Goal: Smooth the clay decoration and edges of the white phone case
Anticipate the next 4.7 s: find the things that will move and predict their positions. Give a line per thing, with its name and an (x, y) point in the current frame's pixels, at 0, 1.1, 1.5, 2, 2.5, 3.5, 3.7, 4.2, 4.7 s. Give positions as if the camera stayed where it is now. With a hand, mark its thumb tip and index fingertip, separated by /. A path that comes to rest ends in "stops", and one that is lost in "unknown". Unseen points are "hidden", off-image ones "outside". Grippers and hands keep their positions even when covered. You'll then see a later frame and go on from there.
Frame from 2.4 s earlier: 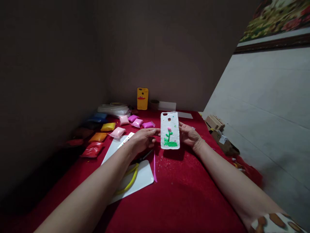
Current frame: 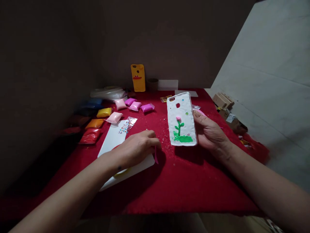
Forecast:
white phone case with clay flower: (182, 120) (185, 119) (193, 115) (199, 111) (194, 113) (189, 120) stops
pink plastic sculpting tool: (156, 154) (164, 153) (171, 152) (185, 119) (182, 123) (181, 126) (181, 126) (180, 128) (179, 128)
left hand: (155, 147)/(161, 152) (159, 147)/(160, 153) (165, 147)/(166, 154) (178, 124)/(178, 127) (174, 123)/(177, 128) (173, 125)/(174, 133) (173, 126)/(174, 133) stops
right hand: (190, 112)/(188, 109) (193, 113)/(196, 121) (200, 109)/(204, 114) (200, 111)/(203, 115) (194, 118)/(195, 119) (190, 122)/(189, 124) stops

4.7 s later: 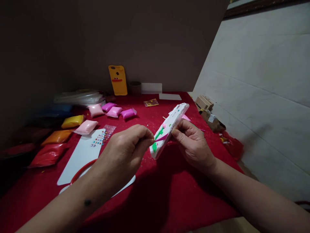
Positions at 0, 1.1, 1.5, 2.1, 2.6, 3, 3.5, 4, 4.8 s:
white phone case with clay flower: (169, 129) (170, 127) (171, 127) (170, 126) (169, 127) (163, 138) (166, 134) stops
pink plastic sculpting tool: (158, 140) (157, 141) (158, 143) (156, 141) (154, 132) (156, 140) (157, 140) stops
right hand: (171, 131)/(171, 132) (173, 128)/(174, 129) (173, 127)/(175, 128) (176, 123)/(179, 125) (173, 128)/(172, 124) (170, 136)/(169, 136) (169, 136)/(168, 137) (168, 139)/(166, 141) (168, 138)/(167, 139)

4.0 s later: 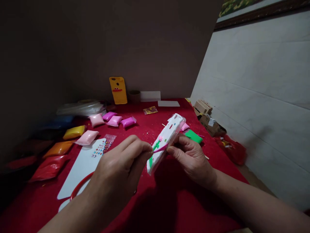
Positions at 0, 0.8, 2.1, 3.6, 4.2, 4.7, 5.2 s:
white phone case with clay flower: (166, 142) (166, 142) (167, 139) (164, 131) (158, 136) (159, 140) (165, 137)
pink plastic sculpting tool: (157, 151) (158, 150) (154, 145) (139, 132) (128, 123) (136, 129) (155, 154)
left hand: (149, 151)/(151, 158) (148, 151)/(153, 157) (150, 144)/(151, 154) (136, 134)/(136, 138) (129, 125)/(130, 132) (136, 131)/(131, 138) (150, 154)/(147, 163)
right hand: (167, 148)/(165, 150) (167, 147)/(165, 148) (171, 141)/(171, 138) (173, 137)/(176, 128) (172, 133)/(170, 125) (171, 133)/(168, 128) (169, 137)/(168, 135)

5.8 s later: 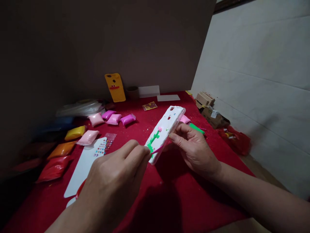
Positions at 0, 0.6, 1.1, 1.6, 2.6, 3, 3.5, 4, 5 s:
left hand: (143, 155)/(147, 160) (146, 155)/(150, 159) (140, 158)/(149, 159) (138, 161)/(150, 163) (146, 158)/(152, 160) (147, 153)/(150, 156) (147, 150)/(149, 157) (150, 151)/(149, 158) (150, 152)/(149, 158)
right hand: (169, 134)/(167, 131) (171, 133)/(169, 131) (170, 133)/(168, 131) (171, 133)/(168, 131) (167, 139)/(164, 138) (168, 136)/(166, 134) (170, 134)/(169, 135) (170, 134)/(169, 131) (171, 132)/(171, 128)

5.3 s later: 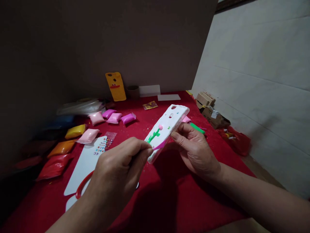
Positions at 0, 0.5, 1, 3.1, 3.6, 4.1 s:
white phone case with clay flower: (167, 131) (166, 132) (157, 136) (174, 163) (174, 173) (163, 132)
pink plastic sculpting tool: (156, 148) (157, 148) (128, 121) (138, 126) (140, 130) (125, 119)
left hand: (152, 150)/(151, 156) (150, 152)/(151, 156) (126, 124)/(126, 134) (137, 132)/(129, 144) (141, 139)/(135, 147) (130, 132)/(122, 132)
right hand: (171, 133)/(169, 129) (171, 132)/(171, 129) (171, 129)/(170, 123) (170, 143)/(164, 146) (170, 150)/(159, 151) (174, 130)/(164, 127)

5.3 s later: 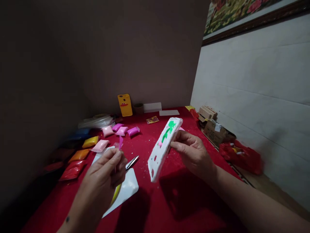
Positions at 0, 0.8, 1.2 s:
white phone case with clay flower: (164, 148) (167, 159) (167, 161)
pink plastic sculpting tool: (121, 144) (160, 127) (166, 133)
left hand: (127, 152)/(120, 161) (156, 131)/(157, 133) (162, 136)/(165, 139)
right hand: (172, 144)/(170, 143) (173, 146)/(174, 151) (173, 149)/(173, 154)

